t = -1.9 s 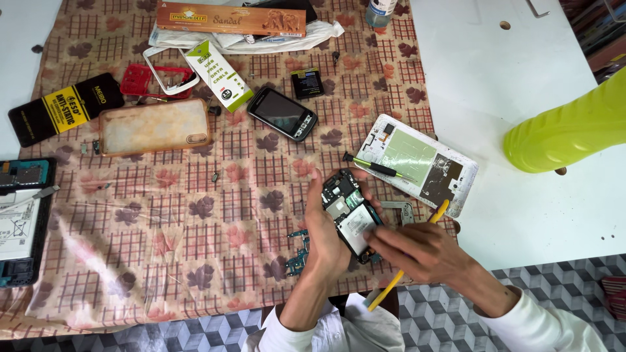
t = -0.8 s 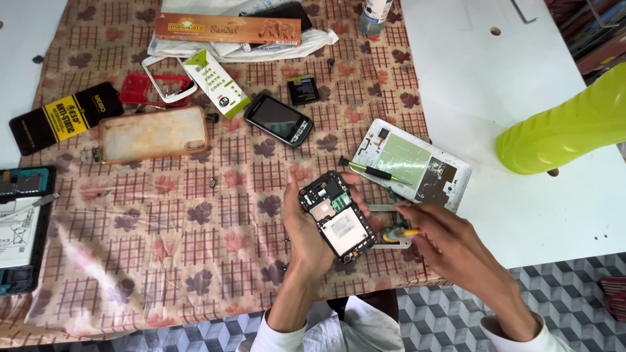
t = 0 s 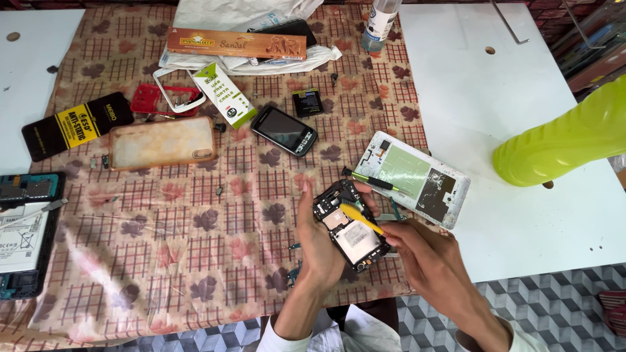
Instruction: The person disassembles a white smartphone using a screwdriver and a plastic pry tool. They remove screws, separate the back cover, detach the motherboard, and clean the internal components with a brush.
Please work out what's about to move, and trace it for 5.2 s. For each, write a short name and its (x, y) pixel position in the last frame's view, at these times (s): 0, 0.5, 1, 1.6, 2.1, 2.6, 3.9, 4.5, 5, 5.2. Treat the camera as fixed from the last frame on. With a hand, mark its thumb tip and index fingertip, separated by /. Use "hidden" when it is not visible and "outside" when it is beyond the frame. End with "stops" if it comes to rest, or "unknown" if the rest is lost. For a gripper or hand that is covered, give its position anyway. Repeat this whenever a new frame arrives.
black phone chassis: (350, 225) (346, 226) (334, 224) (334, 225) (309, 215) (306, 215) (317, 217) (319, 220) (329, 220) (348, 231)
yellow toothbrush: (379, 231) (373, 216) (371, 233) (376, 240) (364, 270) (373, 262) (368, 266) (362, 278) (352, 273) (355, 258)
left hand: (305, 185)/(363, 189) (304, 195)/(349, 194) (292, 189)/(339, 193) (294, 187)/(336, 193) (257, 191)/(299, 185) (249, 202)/(290, 187) (267, 190)/(306, 183) (267, 195)/(304, 184) (283, 186)/(333, 187) (297, 191)/(361, 180)
right hand: (397, 242)/(389, 226) (402, 243)/(388, 229) (391, 256)/(379, 235) (393, 266)/(381, 242) (374, 281)/(369, 271) (381, 277)/(377, 261) (377, 279)/(374, 267) (370, 287)/(366, 277) (368, 290)/(356, 271) (371, 277)/(362, 259)

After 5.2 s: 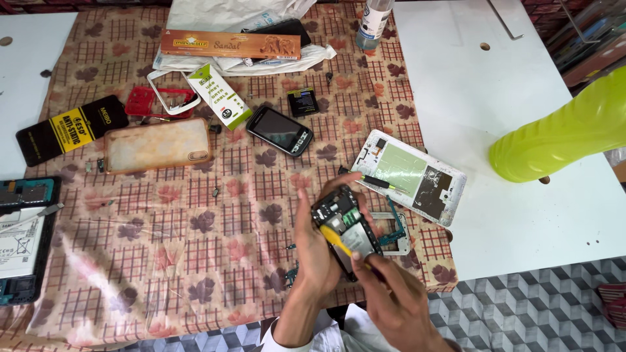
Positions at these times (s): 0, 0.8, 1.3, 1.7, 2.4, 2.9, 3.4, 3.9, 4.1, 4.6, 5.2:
black phone chassis: (345, 230) (348, 244) (338, 242) (302, 225) (305, 230) (312, 231) (319, 232) (331, 237) (345, 240) (348, 243) (341, 234)
yellow toothbrush: (353, 256) (375, 233) (373, 241) (368, 264) (372, 262) (354, 283) (349, 283) (352, 263) (351, 263) (358, 262) (354, 265)
left hand: (294, 190)/(358, 178) (304, 193)/(371, 195) (285, 198)/(346, 194) (244, 193)/(301, 178) (244, 204)/(290, 189) (247, 211)/(288, 190) (255, 209)/(297, 189) (279, 200)/(332, 193) (296, 199)/(351, 195) (300, 198)/(368, 198) (304, 191)/(350, 189)
right hand: (370, 275)/(360, 258) (396, 254)/(386, 234) (386, 260)/(379, 242) (377, 279)/(371, 262) (385, 280)/(377, 262) (368, 292)/(362, 281) (360, 291)/(352, 279) (372, 280)/(357, 263) (371, 283)/(357, 265) (375, 279)/(367, 263) (374, 279)/(362, 266)

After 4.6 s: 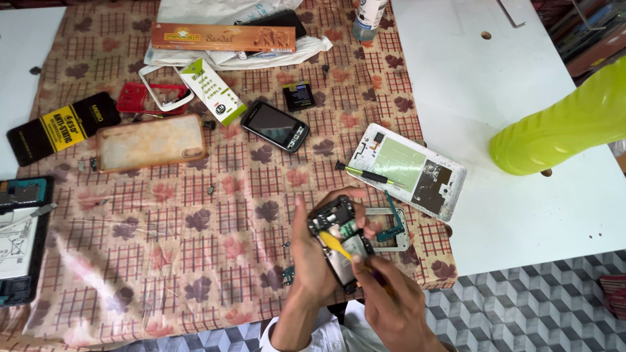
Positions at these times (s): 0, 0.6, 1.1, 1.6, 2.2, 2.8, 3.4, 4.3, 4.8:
black phone chassis: (341, 242) (335, 231) (351, 210) (327, 213) (340, 223) (349, 233) (302, 215) (254, 222) (247, 223)
yellow toothbrush: (353, 259) (349, 263) (401, 256) (385, 239) (352, 252) (371, 220) (376, 260) (412, 234) (440, 202)
white phone midframe: (384, 229) (384, 229) (384, 229) (384, 229) (384, 229) (384, 229) (384, 229) (363, 230) (395, 197)
white tablet casing with green panel: (408, 172) (408, 172) (408, 172) (408, 172) (408, 172) (408, 172) (408, 172) (408, 172) (406, 146)
teal flex cable board: (396, 223) (396, 223) (396, 223) (396, 223) (396, 223) (396, 223) (396, 223) (394, 217) (414, 198)
left hand: (292, 196)/(361, 195) (297, 189)/(342, 186) (333, 195)/(318, 155) (270, 191)/(339, 165) (295, 188)/(365, 184) (313, 194)/(355, 199) (239, 193)/(306, 174) (183, 217)/(233, 182) (174, 216)/(238, 178)
right hand: (370, 276)/(361, 260) (369, 275)/(356, 263) (384, 257)/(387, 245) (387, 250)/(388, 218) (377, 273)/(353, 236) (391, 240)/(368, 205) (394, 279)/(375, 249) (388, 256)/(397, 199) (417, 223)/(433, 182)

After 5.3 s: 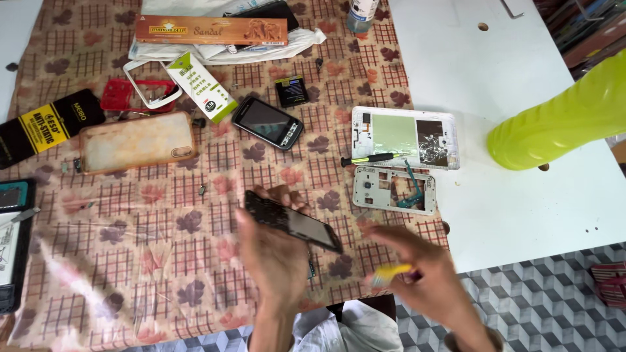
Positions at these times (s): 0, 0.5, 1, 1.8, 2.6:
black phone chassis: (291, 222) (365, 239) (367, 243) (361, 239) (361, 239)
yellow toothbrush: (401, 272) (445, 240) (420, 225) (413, 257) (415, 253)
left hand: (240, 211)/(267, 198) (341, 245)/(325, 217) (348, 282)/(334, 226) (345, 276)/(332, 227) (342, 272)/(331, 229)
right hand: (369, 277)/(371, 237) (414, 243)/(414, 241) (406, 230)/(421, 232) (428, 285)/(429, 263) (441, 287)/(423, 265)

